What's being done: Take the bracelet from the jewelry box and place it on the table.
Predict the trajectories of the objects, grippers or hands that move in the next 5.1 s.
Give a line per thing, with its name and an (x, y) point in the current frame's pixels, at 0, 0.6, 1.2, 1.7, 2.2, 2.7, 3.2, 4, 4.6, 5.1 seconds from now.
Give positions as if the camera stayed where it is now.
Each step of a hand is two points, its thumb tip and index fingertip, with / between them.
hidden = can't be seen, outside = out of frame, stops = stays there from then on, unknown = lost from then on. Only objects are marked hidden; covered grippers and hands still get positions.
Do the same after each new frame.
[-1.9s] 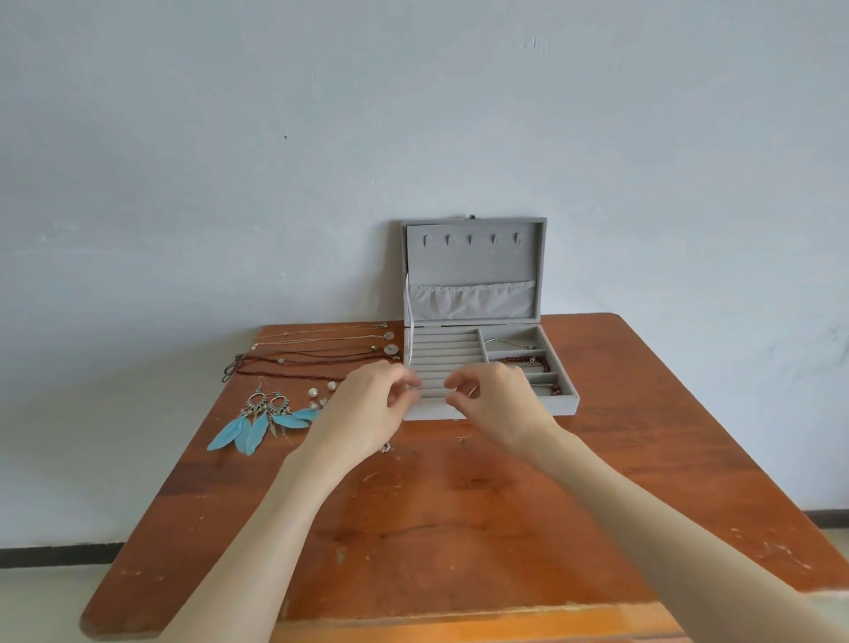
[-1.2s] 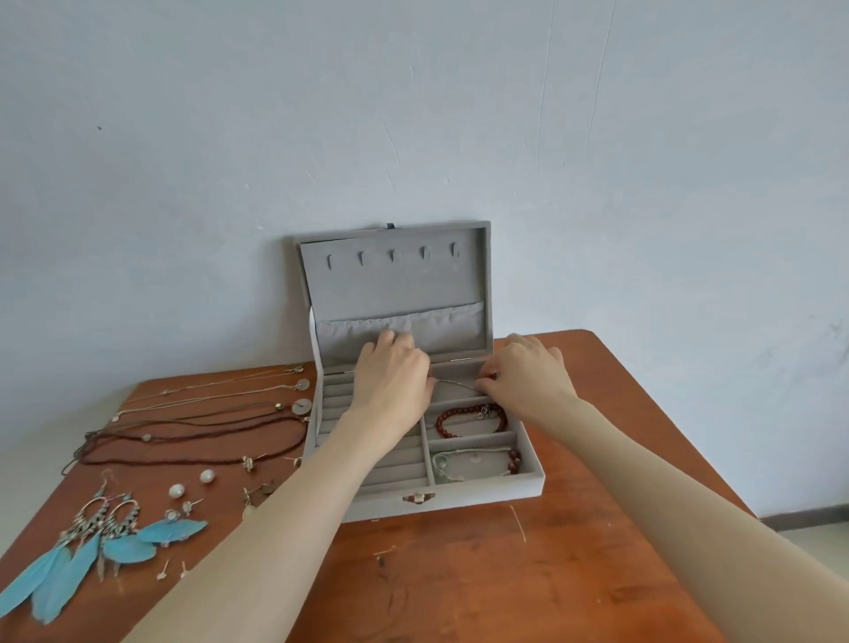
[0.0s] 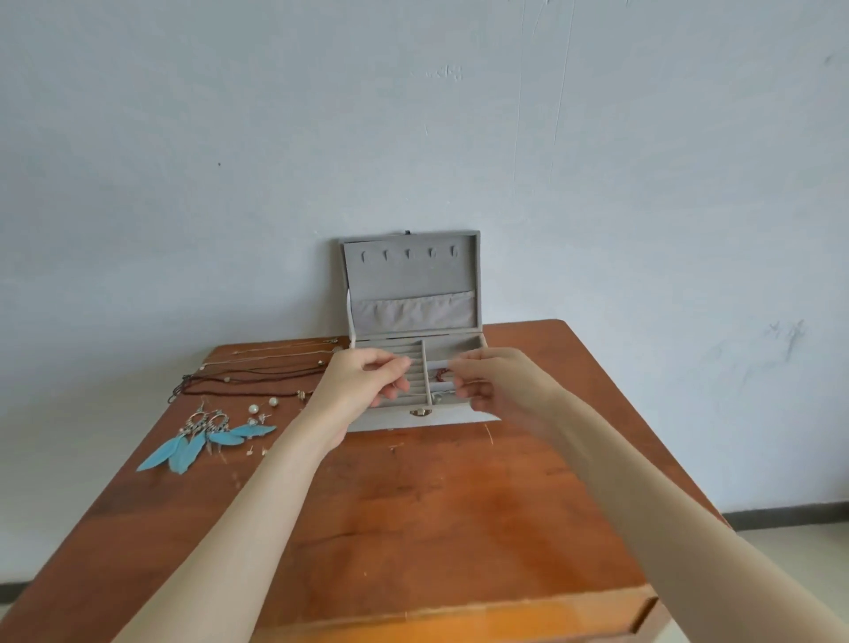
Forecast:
silver charm bracelet: (427, 370) (385, 457) stops
red bead bracelet: (444, 375) (444, 375) (444, 375) (444, 375) (461, 367) (469, 346) (463, 351) (466, 452) stops
left hand: (407, 359)/(410, 365) (367, 439)/(364, 443) (400, 392)/(404, 388) (448, 362)/(436, 366) (442, 364)/(428, 359) (468, 329)/(468, 334) (443, 336)/(448, 338) (448, 429)/(449, 437) (440, 357)/(443, 354) (447, 361)/(445, 360)
right hand: (448, 369)/(447, 371) (418, 433)/(411, 436) (469, 373)/(466, 374) (479, 361)/(477, 358) (479, 359)/(477, 354) (472, 354)/(478, 351) (482, 338)/(480, 343) (481, 429)/(488, 434) (477, 356)/(472, 358) (468, 359)/(462, 360)

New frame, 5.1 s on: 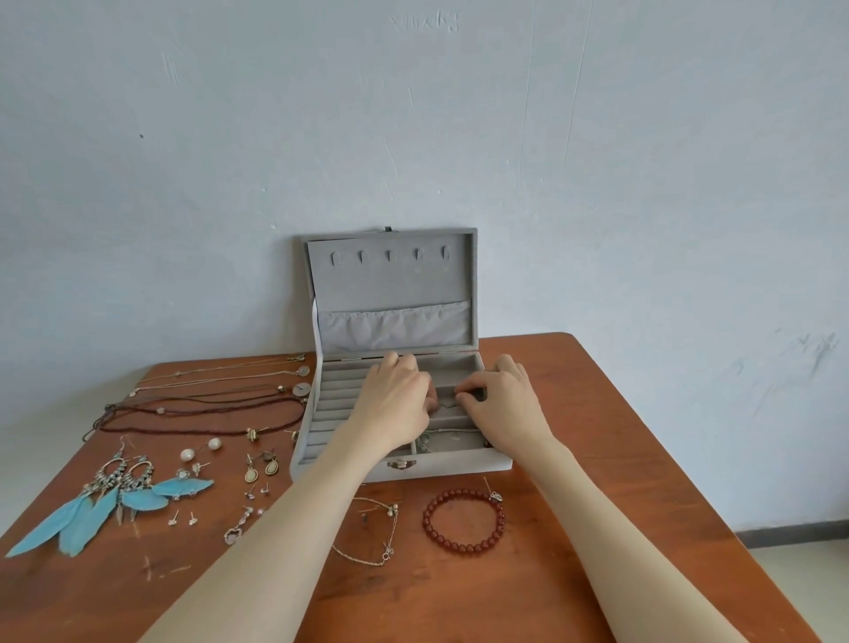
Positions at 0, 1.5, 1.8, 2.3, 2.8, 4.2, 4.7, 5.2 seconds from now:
thin silver chain bracelet: (447, 403) (387, 405) (351, 527) (341, 612) (320, 619) stops
pale bracelet with red accent beads: (451, 439) (451, 439) (451, 439) (451, 439) (451, 439) (449, 407) (457, 564) (462, 585)
left hand: (436, 389)/(434, 386) (352, 387)/(373, 372) (324, 501)/(330, 472) (311, 564)/(315, 540) (330, 507)/(338, 485) (428, 379)/(438, 387) (426, 531)/(426, 542) (440, 557)/(440, 561)
right hand: (462, 386)/(455, 385) (423, 399)/(420, 413) (400, 490)/(408, 536) (387, 559)/(412, 585) (439, 477)/(452, 502) (470, 389)/(467, 397) (485, 544)/(486, 554) (484, 553)/(491, 567)

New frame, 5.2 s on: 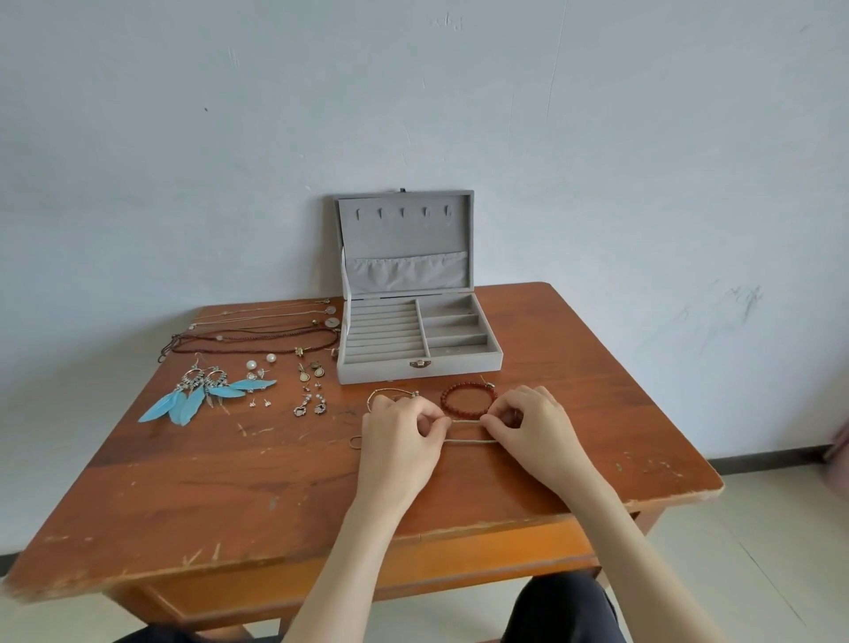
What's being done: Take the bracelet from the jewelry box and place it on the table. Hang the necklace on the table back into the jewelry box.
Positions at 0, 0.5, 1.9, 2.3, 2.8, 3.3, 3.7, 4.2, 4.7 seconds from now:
fine silver necklace with small pendant: (271, 309) (271, 309) (262, 310) (262, 275) (299, 215) (361, 237) (360, 193) (360, 203) (367, 211)
left hand: (452, 412)/(452, 416) (443, 404)/(442, 392) (237, 304)/(241, 307) (238, 249)/(246, 256) (272, 165)/(276, 169) (345, 248)/(354, 263) (383, 240)/(374, 210) (344, 215)/(358, 232) (356, 207)/(352, 220)
right hand: (482, 415)/(487, 423) (487, 399)/(486, 394) (293, 292)/(289, 293) (282, 267)/(268, 271) (316, 217)/(285, 250) (372, 206)/(377, 231) (323, 114)/(334, 178) (366, 183)/(377, 203) (378, 209)/(399, 234)

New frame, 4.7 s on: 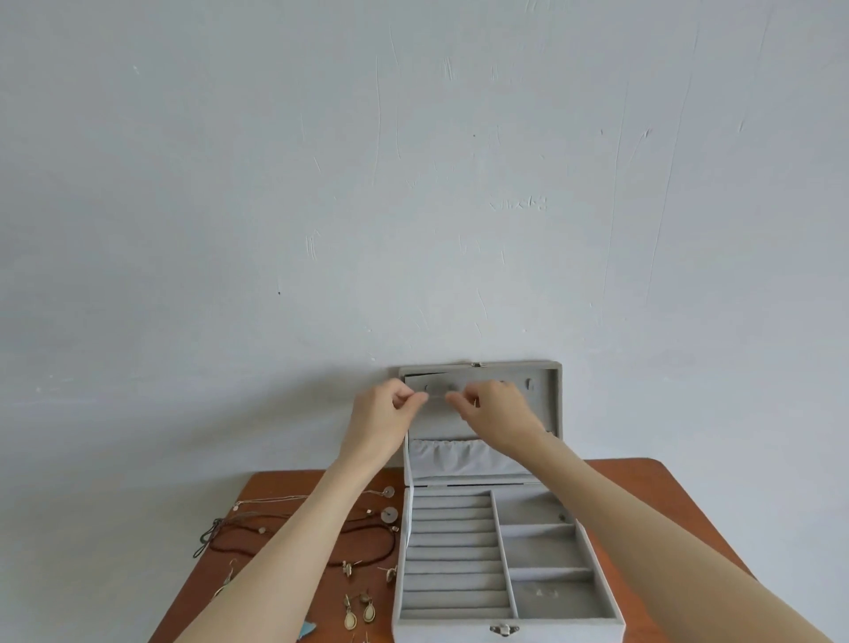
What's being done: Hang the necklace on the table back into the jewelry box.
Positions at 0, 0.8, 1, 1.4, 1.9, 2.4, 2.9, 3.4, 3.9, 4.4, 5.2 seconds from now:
fine silver necklace with small pendant: (436, 395) (437, 407) (457, 418) (441, 405) (437, 405) (433, 405) (429, 411) stops
silver necklace with round pendant: (292, 499) (292, 499) (292, 499) (292, 499) (292, 499) (292, 499) (292, 499) (292, 499) (292, 499) (311, 491) (336, 510)
left hand: (424, 389)/(418, 403) (429, 416)/(438, 425) (446, 399)/(454, 405) (441, 419)/(437, 418) (456, 410)/(448, 406) (436, 416)/(435, 414) (434, 432)/(440, 438) (383, 454)/(390, 440) (294, 487)/(297, 484) (290, 475)/(298, 482) (333, 463)/(343, 469)
right hand: (448, 390)/(473, 421) (455, 415)/(473, 447) (469, 423)/(474, 439) (474, 418)/(483, 435) (470, 442)/(467, 439) (470, 430)/(466, 434) (474, 438)/(466, 441) (415, 434)/(408, 424) (363, 476)/(360, 473) (358, 486)/(360, 473) (399, 459)/(410, 472)

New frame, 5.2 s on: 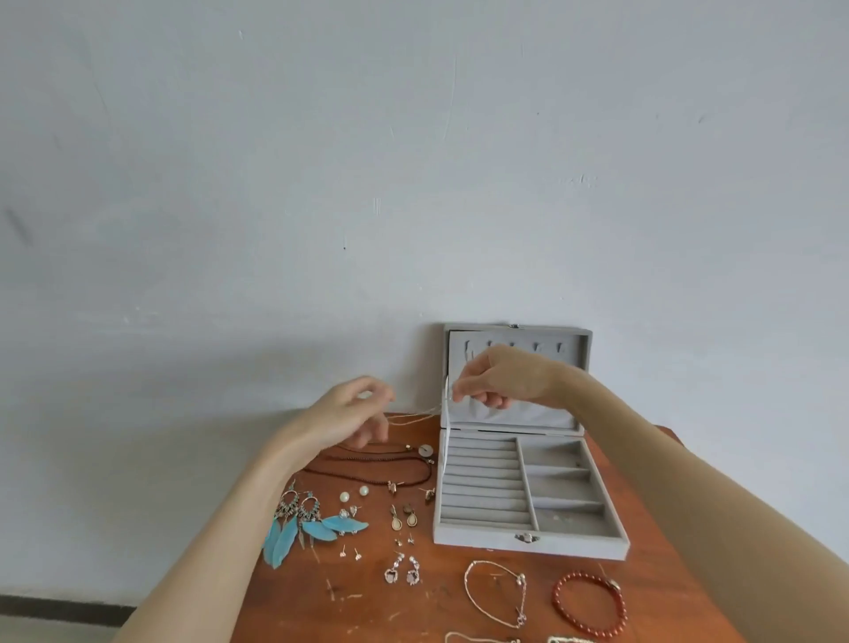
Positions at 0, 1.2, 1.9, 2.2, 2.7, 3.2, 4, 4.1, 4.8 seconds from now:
silver necklace with round pendant: (414, 418) (507, 351) (503, 363) (521, 370) (494, 360) stops
dark cord necklace with pale disc pendant: (371, 451) (371, 451) (371, 451) (371, 451) (371, 451) (371, 451) (371, 451) (371, 451) (358, 398)
left hand: (396, 392)/(402, 400) (485, 342)/(468, 369) (492, 393)/(498, 404) (500, 349)/(506, 348) (497, 382)/(491, 386) (492, 381)/(492, 379) (365, 453)/(373, 429) (367, 459)/(371, 434) (368, 408)/(371, 408)
right hand: (452, 394)/(459, 406) (517, 354)/(533, 380) (525, 375)/(532, 396) (533, 382)/(527, 400) (521, 380)/(520, 390) (535, 385)/(528, 385) (408, 436)/(404, 433) (415, 440)/(410, 434) (376, 400)/(377, 399)

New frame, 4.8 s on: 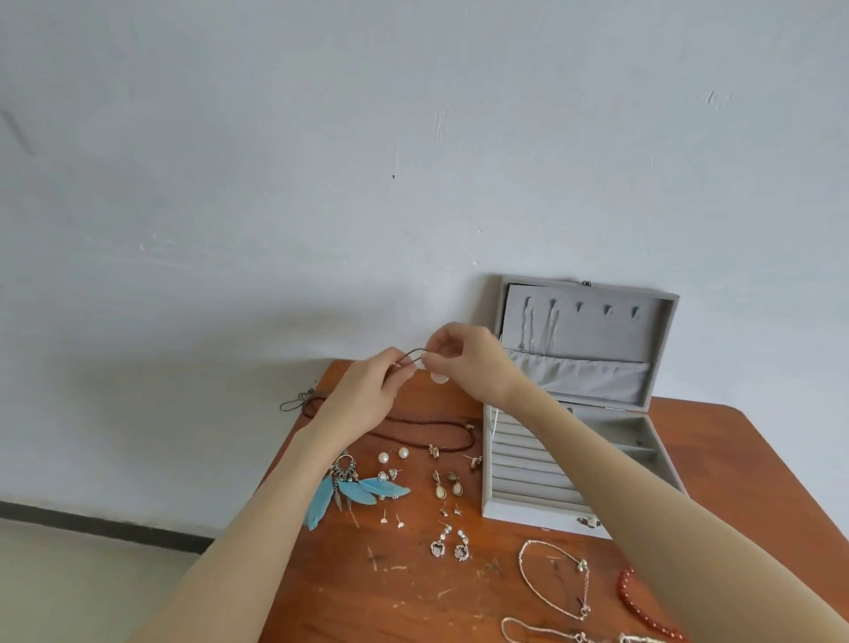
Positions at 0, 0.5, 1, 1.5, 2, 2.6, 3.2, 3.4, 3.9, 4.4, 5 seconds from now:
dark cord necklace with pale disc pendant: (413, 355) (517, 370) (609, 374) (612, 302) (591, 315) (594, 326) (589, 329) (590, 330) (580, 335) stops
left hand: (414, 366)/(415, 366) (476, 342)/(481, 360) (562, 359)/(556, 373) (578, 293)/(559, 323) (564, 326)/(558, 359) (580, 339)/(583, 349) (564, 353)/(549, 355) (554, 360)/(555, 364) (568, 364)/(562, 359) (558, 349)/(552, 353) (471, 416)/(480, 398)
right hand: (425, 358)/(427, 357) (526, 376)/(522, 380) (604, 370)/(610, 399) (613, 304)/(610, 332) (606, 329)/(604, 366) (616, 356)/(619, 389) (619, 345)/(612, 374) (614, 340)/(607, 350) (600, 352)/(603, 359) (606, 361)/(599, 363) (532, 409)/(525, 387)

